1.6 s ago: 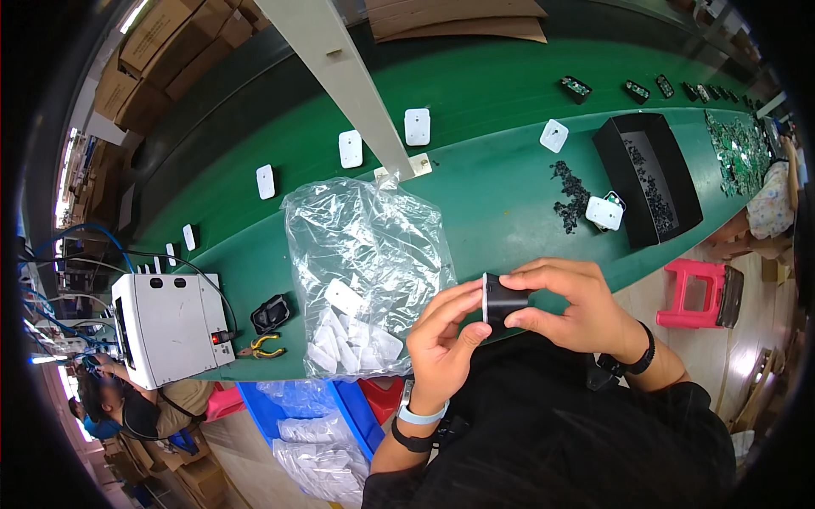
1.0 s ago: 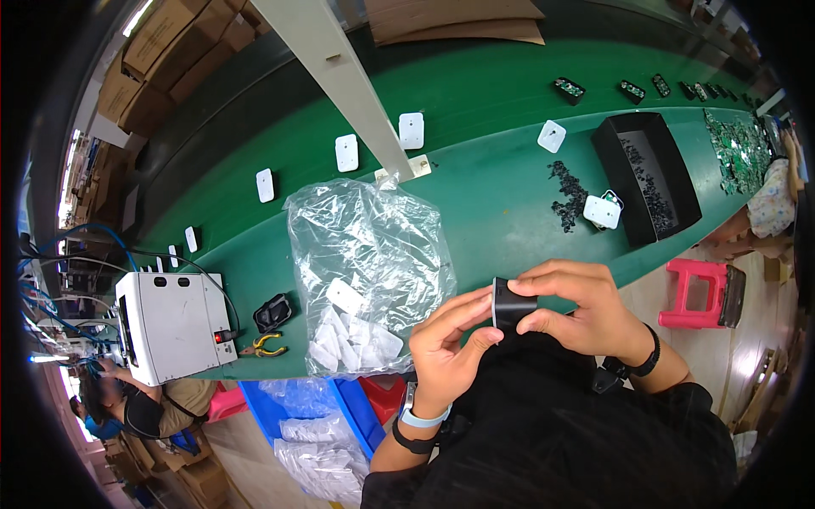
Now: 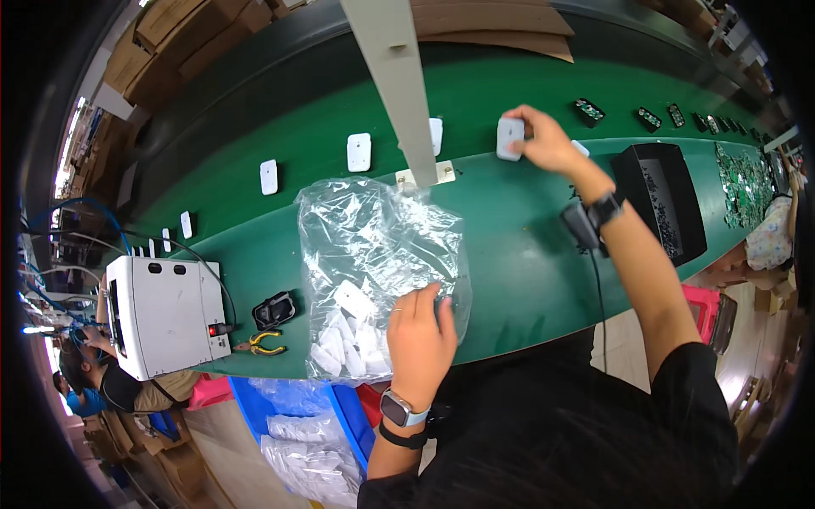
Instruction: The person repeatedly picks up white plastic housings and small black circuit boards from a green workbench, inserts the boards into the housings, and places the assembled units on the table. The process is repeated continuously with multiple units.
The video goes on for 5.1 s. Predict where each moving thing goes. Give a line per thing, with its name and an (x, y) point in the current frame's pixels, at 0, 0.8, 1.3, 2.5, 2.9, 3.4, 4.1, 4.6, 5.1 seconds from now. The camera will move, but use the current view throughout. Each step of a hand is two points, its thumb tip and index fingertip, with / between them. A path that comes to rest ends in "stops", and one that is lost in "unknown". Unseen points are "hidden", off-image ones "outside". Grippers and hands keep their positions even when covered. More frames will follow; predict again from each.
white plastic cover: hidden hidden hidden (477, 291) (481, 297) (498, 295) (494, 293) (517, 296) (517, 304)
left hand: (445, 305)/(436, 288) (352, 328)/(342, 284) (315, 367)/(300, 360) (494, 298)/(464, 289) (490, 305)/(473, 291) (505, 292)/(485, 285) (495, 291)/(476, 265) (523, 309)/(505, 268) (517, 314)/(501, 276)
right hand: (510, 146)/(505, 120) (598, 207)/(598, 196) (484, 306)/(479, 302) (600, 236)/(600, 231) (574, 234)/(578, 233) (573, 233)/(575, 233) (579, 181)/(581, 179) (539, 298)/(545, 287) (538, 317)/(543, 297)

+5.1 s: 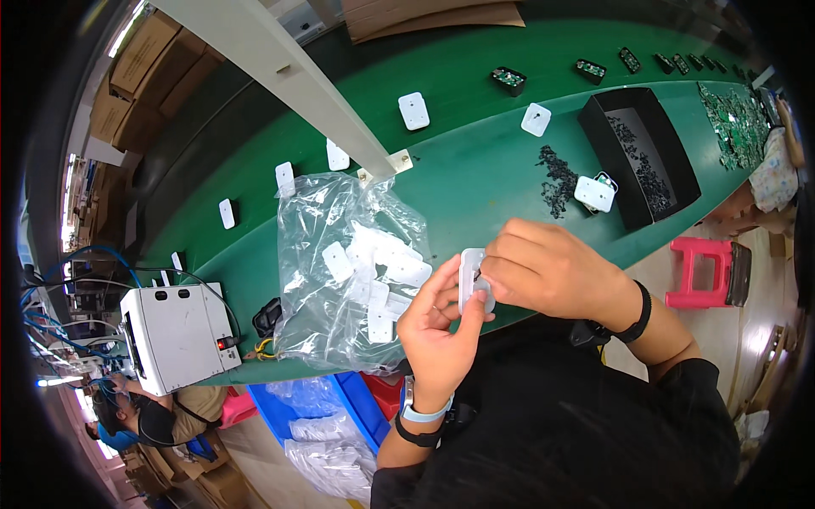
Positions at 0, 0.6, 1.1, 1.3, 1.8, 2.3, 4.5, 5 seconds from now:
white plastic cover: (475, 280) (484, 285) (461, 286) (447, 285) (427, 277) (461, 272) (453, 97) (453, 97)
black housing with circuit board: (508, 80) (508, 80) (508, 80) (496, 80) (492, 198) (479, 272) hidden hidden
white plastic cover: hidden hidden hidden hidden hidden hidden (410, 274) (401, 290)
small black button: (479, 274) (483, 279) (465, 281) (454, 275) (444, 268) (478, 268) hidden hidden
left hand: (479, 290)/(457, 253) (477, 294)/(459, 258) (457, 286)/(458, 277) (447, 281)/(452, 272) (425, 277)/(449, 260) (468, 291)/(469, 259) (411, 287)/(397, 271) (401, 292)/(385, 273)
right hand: (500, 291)/(498, 270) (492, 271)/(495, 249) (480, 223)/(478, 194) (496, 101)/(502, 81) (527, 198)/(510, 168) (503, 283)/(501, 248) (561, 199)/(559, 196) (564, 205)/(560, 198)

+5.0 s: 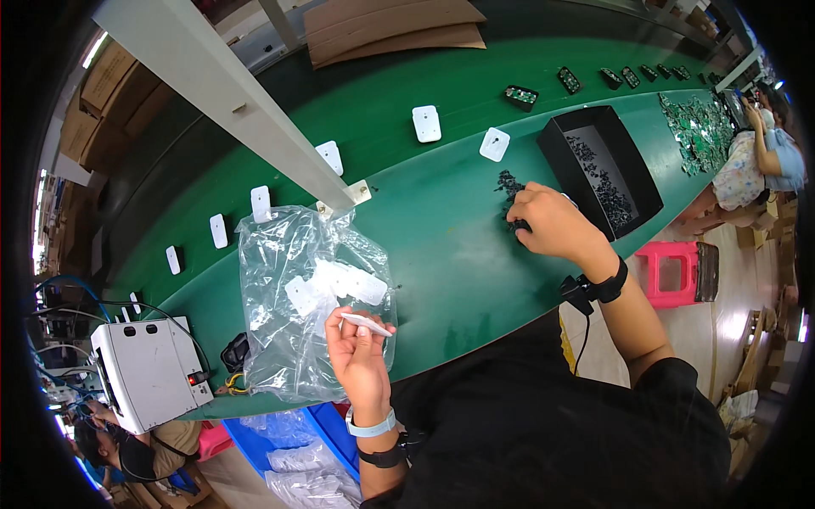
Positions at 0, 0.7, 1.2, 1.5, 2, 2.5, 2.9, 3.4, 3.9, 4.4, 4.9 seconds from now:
white plastic cover: (365, 323) (396, 327) (426, 322) (425, 333) (427, 342) (431, 322) (411, 326) (388, 314) (414, 302) (428, 315) (430, 317)
black housing with circuit board: (520, 97) (520, 97) (520, 97) (520, 97) (520, 97) (520, 97) (520, 97) (443, 127) (441, 322) (424, 345) (456, 348)
small black button: hidden hidden (480, 292) (435, 323) (436, 326) (439, 318) (418, 319) (402, 304) (423, 289) hidden hidden
left hand: (366, 325)/(348, 306) (384, 329)/(401, 286) (409, 308)/(440, 271) (408, 311)/(450, 297) (402, 311)/(455, 320) (435, 326)/(440, 320) (411, 322)/(418, 322) (391, 317)/(405, 304) (389, 313)/(419, 285) (433, 331)/(433, 294) (433, 331)/(425, 301)
right hand: (524, 228)/(519, 222) (520, 218)/(525, 217) (491, 292)/(494, 286) (453, 324)/(455, 311) (453, 325)/(445, 310) (449, 322)/(429, 293) (477, 159)/(479, 129) (482, 131)/(476, 118) (485, 305)/(474, 263) (459, 304)/(454, 273) (449, 313)/(440, 280)

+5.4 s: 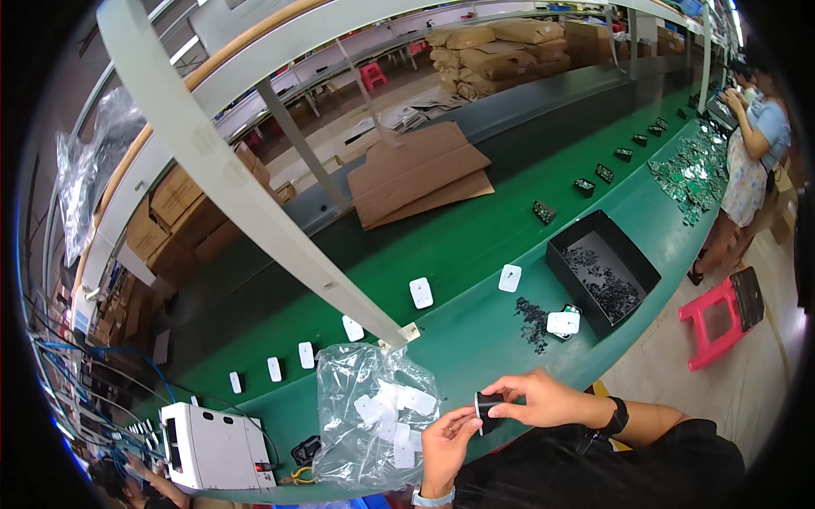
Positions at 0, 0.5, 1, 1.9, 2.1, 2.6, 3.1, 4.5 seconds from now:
white plastic cover: (479, 414) (491, 416) (477, 391) (433, 287) stops
black housing with circuit board: (492, 411) (503, 411) (482, 377) hidden hidden hidden hidden hidden
white plastic cover: hidden hidden hidden hidden hidden (411, 419) (439, 415) (472, 416)
small black button: hidden hidden hidden (445, 399) (445, 399) (448, 399) (459, 409) hidden
left hand: (480, 424)/(473, 406) (488, 426)/(474, 397) (486, 400)/(464, 379) (438, 401)/(414, 391) (432, 401)/(414, 390) (423, 419)/(395, 403) (449, 424)/(425, 401) (474, 419)/(471, 416)
right hand: (494, 415)/(487, 394) (495, 412)/(491, 395) (484, 390)/(482, 372) (462, 259)/(466, 249) (500, 283)/(502, 276) (453, 404)/(452, 397) (470, 407)/(471, 402) (485, 412)/(483, 402)

